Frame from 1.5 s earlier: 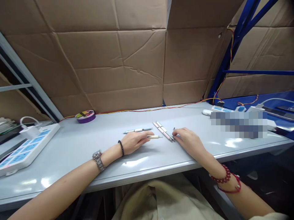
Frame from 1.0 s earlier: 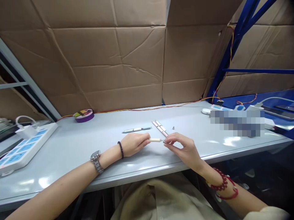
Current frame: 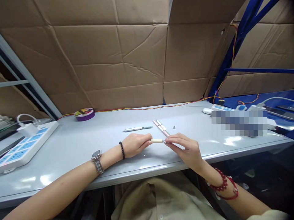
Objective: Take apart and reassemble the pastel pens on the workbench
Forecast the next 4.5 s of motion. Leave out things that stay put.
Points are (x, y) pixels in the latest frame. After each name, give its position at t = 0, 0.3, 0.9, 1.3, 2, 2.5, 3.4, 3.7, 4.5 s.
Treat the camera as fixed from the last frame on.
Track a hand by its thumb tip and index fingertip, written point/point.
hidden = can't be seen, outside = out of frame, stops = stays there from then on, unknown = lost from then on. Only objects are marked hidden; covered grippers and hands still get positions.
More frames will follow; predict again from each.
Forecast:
right hand: (168, 144)/(165, 142) (169, 144)/(165, 142) (168, 144)/(164, 142) (166, 144)/(167, 150) (181, 138)/(188, 127) (179, 139)/(178, 135) (179, 142)/(183, 159) (176, 137)/(175, 130) (182, 145)/(187, 146)

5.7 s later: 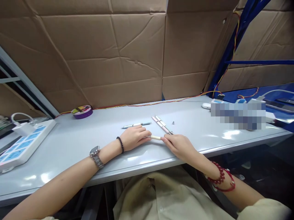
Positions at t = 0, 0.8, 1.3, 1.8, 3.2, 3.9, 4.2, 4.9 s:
cream pen: (152, 137) (143, 129) stops
light blue pen: (136, 125) (136, 125) (141, 122) (152, 130) (156, 136) (156, 141) stops
small metal pen tip: (162, 139) (157, 128) stops
small metal pen tip: (173, 123) (173, 123) (173, 125) (174, 127) (169, 135) (166, 142) stops
left hand: (151, 138)/(150, 137) (137, 122)/(138, 122) (137, 121)/(135, 126) (147, 132)/(149, 132) (150, 137)/(151, 136) (151, 140)/(151, 140) stops
right hand: (163, 138)/(167, 146) (177, 127)/(173, 120) (176, 128)/(172, 120) (176, 129)/(171, 127) (170, 137)/(166, 136) (166, 140)/(166, 145) (165, 142)/(164, 141) (163, 145)/(164, 145)

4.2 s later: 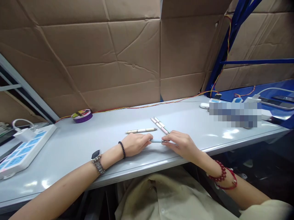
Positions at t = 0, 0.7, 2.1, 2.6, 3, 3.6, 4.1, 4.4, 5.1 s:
right hand: (164, 143)/(162, 142) (162, 145)/(164, 146) (162, 145)/(169, 149) (162, 145)/(166, 148) (161, 144)/(167, 149) (161, 145)/(169, 151) stops

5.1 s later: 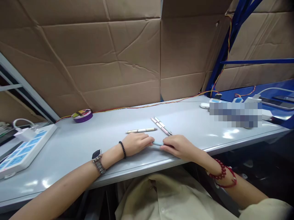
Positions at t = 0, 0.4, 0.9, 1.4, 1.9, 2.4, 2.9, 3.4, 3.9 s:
cream pen: (142, 131) (143, 131) (145, 130) (151, 137) (145, 132) (143, 131) (155, 140) (158, 145) (156, 143)
light blue pen: (154, 144) (148, 129) (142, 127) (151, 134) (144, 129) (142, 127) (131, 128) stops
pink pen: (160, 127) (160, 127) (160, 127) (154, 132) (147, 128) (142, 124) (138, 124) stops
gray-green pen: (163, 126) (163, 126) (163, 125) (154, 129) (148, 126) (142, 122) (138, 122) stops
small metal pen tip: (156, 129) (155, 128) (155, 127) (161, 139) (155, 131) (151, 130) (164, 138) (164, 145) (164, 141)
small metal pen tip: hidden (158, 129) (151, 126) hidden hidden hidden (146, 126) stops
left hand: (153, 144)/(151, 143) (145, 130)/(146, 129) (143, 131)/(143, 125) (147, 136)/(152, 132) (145, 132)/(145, 123) (144, 132)/(142, 130) (154, 140)/(150, 142) (152, 146)/(151, 146) (155, 147)/(154, 142)
right hand: (161, 147)/(169, 152) (165, 138)/(167, 144) (166, 135)/(165, 127) (167, 136)/(158, 134) (168, 136)/(160, 127) (166, 138)/(160, 130) (163, 140)/(168, 149) (164, 141)/(168, 151) (162, 142)/(165, 144)

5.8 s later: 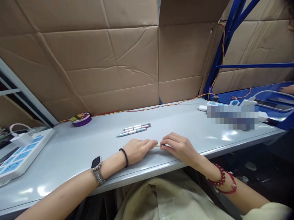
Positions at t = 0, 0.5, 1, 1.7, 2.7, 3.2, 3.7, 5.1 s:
cream pen: (156, 146) (156, 145) (147, 137) (136, 137) stops
light blue pen: (132, 132) (132, 132) (132, 132) (138, 130) (155, 144) (155, 145) (153, 142) (155, 141)
small metal pen tip: (161, 145) (162, 144) (166, 136) (161, 140) hidden hidden hidden hidden
small metal pen tip: (146, 129) (146, 129) (146, 129) (146, 129) hidden hidden (164, 142) (164, 141)
left hand: (149, 147)/(155, 144) (148, 146)/(157, 144) (147, 138)/(148, 136) (137, 130)/(135, 131) (156, 149)/(151, 146) (154, 146)/(149, 148) (152, 143)/(149, 144) (147, 144)/(158, 140)
right hand: (161, 147)/(161, 146) (162, 146)/(163, 145) (167, 138)/(165, 137) (164, 142)/(161, 142) (164, 144)/(166, 149) (163, 146)/(166, 147) (163, 145)/(163, 143) (166, 142)/(164, 142)

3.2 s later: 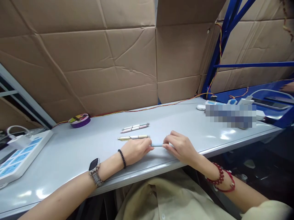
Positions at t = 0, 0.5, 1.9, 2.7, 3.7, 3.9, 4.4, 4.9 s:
light blue pen: (153, 145) (151, 143) (153, 141) (149, 137) (135, 133) stops
pink pen: (135, 129) (135, 129) (135, 129) (135, 129) (135, 129) (135, 129) (137, 127) (154, 135)
small metal pen tip: hidden (163, 142) (163, 141) (167, 135) (173, 137) hidden hidden hidden
left hand: (153, 146)/(148, 148) (151, 144)/(148, 145) (146, 144)/(157, 140) (146, 140)/(152, 137) (135, 128)/(135, 129) (133, 129)/(133, 129) (131, 127)/(131, 128) (148, 139)/(146, 140)
right hand: (162, 146)/(165, 147) (162, 145)/(161, 143) (165, 142)/(163, 142) (169, 137)/(167, 136) (172, 143)/(168, 138) (172, 148)/(171, 150) (170, 136)/(165, 132) (171, 134)/(175, 144)

